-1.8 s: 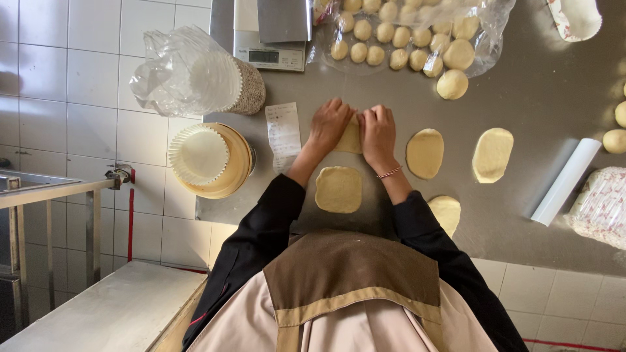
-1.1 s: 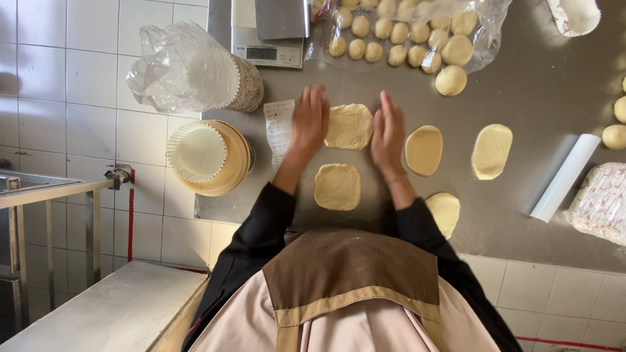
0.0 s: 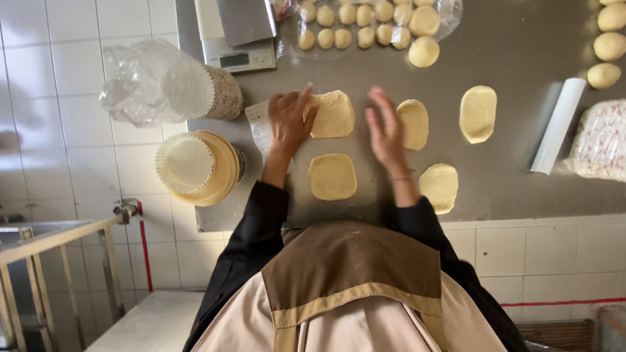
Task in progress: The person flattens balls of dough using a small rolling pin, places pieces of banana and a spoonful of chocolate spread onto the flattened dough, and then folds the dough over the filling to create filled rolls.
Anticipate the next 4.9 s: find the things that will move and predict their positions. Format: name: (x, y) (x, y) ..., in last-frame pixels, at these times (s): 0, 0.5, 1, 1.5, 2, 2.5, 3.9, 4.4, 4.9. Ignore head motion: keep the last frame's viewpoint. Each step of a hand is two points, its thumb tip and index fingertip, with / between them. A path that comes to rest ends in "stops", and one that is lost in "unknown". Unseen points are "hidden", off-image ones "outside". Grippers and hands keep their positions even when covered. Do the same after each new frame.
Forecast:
flattened dough piece: (413, 124) (407, 126) (411, 121) (441, 100) (412, 77) (398, 108) stops
flattened dough piece: (438, 188) (438, 188) (438, 188) (438, 188) (438, 188) (438, 188) (438, 188) (443, 190) (453, 185)
left hand: (315, 105)/(318, 95) (419, 112)/(426, 108) (447, 112)/(427, 104) (460, 88)/(440, 76) (381, 90)/(389, 88) (395, 93)/(392, 83) (428, 180)/(427, 146) (455, 179)/(465, 180) (467, 161)/(475, 162)
right hand: (368, 113)/(372, 95) (420, 124)/(429, 124) (429, 119)/(432, 122) (463, 104)/(470, 104) (449, 88)/(437, 89) (409, 91)/(412, 84) (461, 190)/(492, 176) (450, 195)/(458, 197) (478, 197)/(478, 192)

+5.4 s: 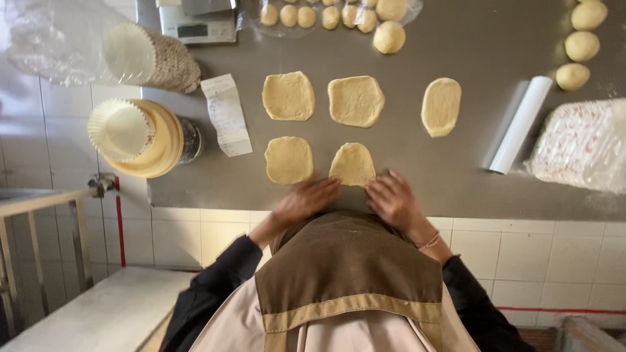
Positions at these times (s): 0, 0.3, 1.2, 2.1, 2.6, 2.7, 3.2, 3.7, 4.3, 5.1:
flattened dough piece: (441, 107) (441, 107) (441, 107) (441, 107) (439, 106) (444, 103) (455, 99) (479, 53) (434, 99) (434, 98)
left hand: (324, 200)/(343, 189) (325, 175)/(321, 157) (343, 155)/(340, 151) (425, 114)/(430, 87) (453, 89)/(450, 88) (460, 95)/(471, 85) (513, 82)/(487, 70) (473, 44)/(473, 33) (410, 124)/(416, 95) (425, 76)/(421, 74)
right hand: (363, 197)/(365, 188) (376, 169)/(380, 155) (366, 149)/(372, 146) (456, 124)/(485, 117) (459, 107)/(466, 108) (456, 107)/(468, 104) (472, 108)/(478, 106) (503, 52)/(511, 42) (462, 117)/(468, 102) (456, 82)/(456, 74)

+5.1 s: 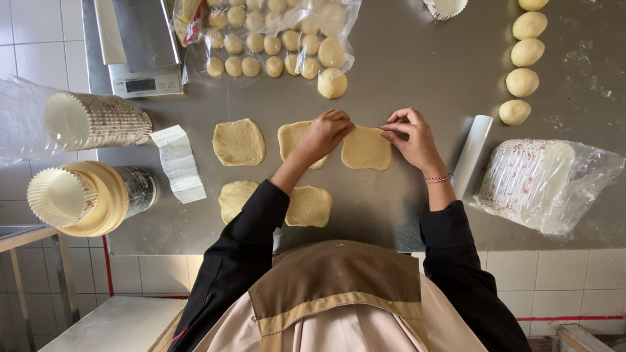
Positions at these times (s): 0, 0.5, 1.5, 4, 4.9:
flattened dough piece: (366, 148) (345, 139) stops
bunch of banana slices: hidden hidden hidden outside (193, 150)
left hand: (353, 129)/(351, 126) (376, 189)/(381, 147) (208, 238)/(200, 230) (180, 219)/(174, 213) (174, 160)/(179, 147)
right hand: (383, 133)/(382, 126) (395, 124)/(396, 107) outside outside (180, 164)/(186, 150)

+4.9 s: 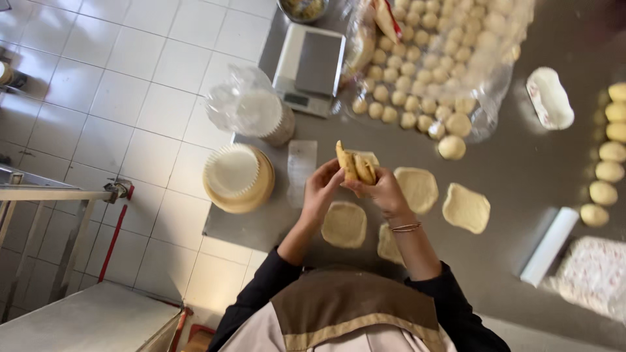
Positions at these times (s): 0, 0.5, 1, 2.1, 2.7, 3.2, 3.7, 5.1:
banana slice: (344, 161) (362, 176) (368, 156) (354, 150) (359, 145) stops
banana slice: hidden hidden hidden hidden hidden (438, 188) (413, 167) (433, 168)
bunch of banana slices: (363, 170) (410, 207) (429, 221) (433, 220) (434, 218) (446, 203) (455, 217) (505, 220)
left hand: (340, 173)/(339, 162) (364, 185)/(362, 175) (361, 167)/(370, 153) (351, 142)/(366, 135) (348, 147)/(355, 141) (416, 210)/(415, 183) (405, 174)/(404, 162) (486, 228)/(491, 212)
right hand: (350, 179)/(350, 168) (398, 208)/(398, 202) (419, 221)/(421, 212) (423, 220)/(426, 212) (424, 218)/(427, 209) (433, 196)/(434, 189) (458, 207)/(449, 201) (510, 231)/(503, 223)

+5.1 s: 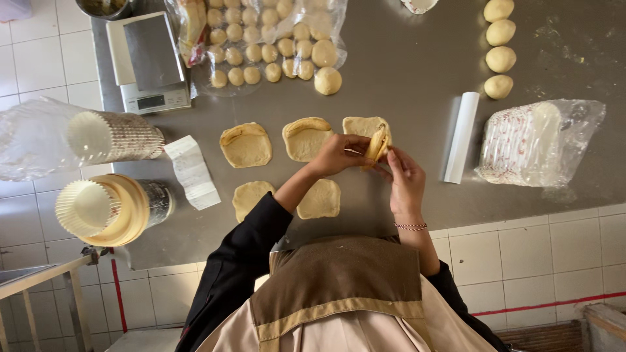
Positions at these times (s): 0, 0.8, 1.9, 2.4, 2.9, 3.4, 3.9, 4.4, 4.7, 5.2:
banana slice: (375, 145) (378, 123) (377, 111) (390, 126) (379, 118) (375, 124) stops
bunch of banana slices: (382, 145) (422, 153) (435, 152) (438, 154) (437, 154) (379, 178) (278, 196) (257, 193) (264, 196) (260, 201)
left hand: (370, 161)/(374, 141) (366, 136)/(378, 116) (383, 124)/(370, 106) (396, 133)/(391, 119) (382, 121)/(379, 111) (308, 150)/(307, 137) (276, 219)/(267, 209) (251, 199)/(244, 192) (253, 205)/(250, 195) (267, 218)/(254, 200)
right hand: (388, 155)/(385, 147) (433, 145)/(428, 141) (449, 145)/(442, 141) (452, 147)/(445, 141) (449, 147)/(443, 142) (382, 176)/(377, 162) (284, 211)/(270, 197) (263, 197)/(259, 187) (266, 200)/(261, 193) (274, 210)/(257, 196)

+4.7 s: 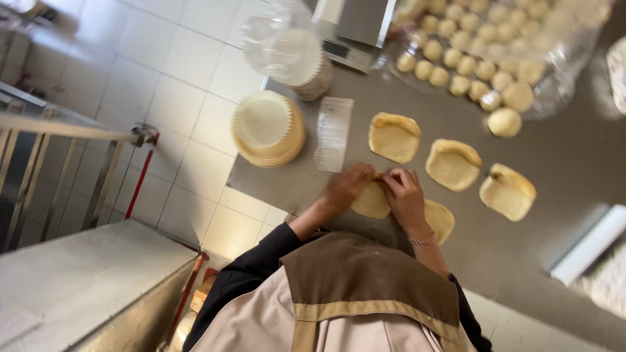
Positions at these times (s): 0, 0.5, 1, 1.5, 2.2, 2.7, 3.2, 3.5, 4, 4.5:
banana slice: hidden hidden hidden hidden outside (414, 72) (438, 215) (442, 213) (422, 213) (422, 213)
short stack of white paper liners: (262, 120) (262, 120) (262, 120) (262, 120) (262, 120) (262, 120) (262, 120) (262, 120) (262, 120) (308, 135)
left hand: (364, 180)/(369, 169) (373, 200)/(372, 177) (301, 197)/(300, 185) (301, 196)/(295, 185) (297, 187)/(293, 177) (319, 188)/(316, 176) (414, 237)/(424, 207) (423, 242)/(427, 205) (357, 198)/(317, 195) (294, 164)/(233, 137)
right hand: (383, 184)/(383, 175) (380, 196)/(378, 175) (394, 47)/(404, 18) outside outside (436, 76)/(438, 68) (440, 219)/(443, 215) (437, 216)/(446, 213) (405, 190)/(421, 173) (337, 118)/(338, 118)

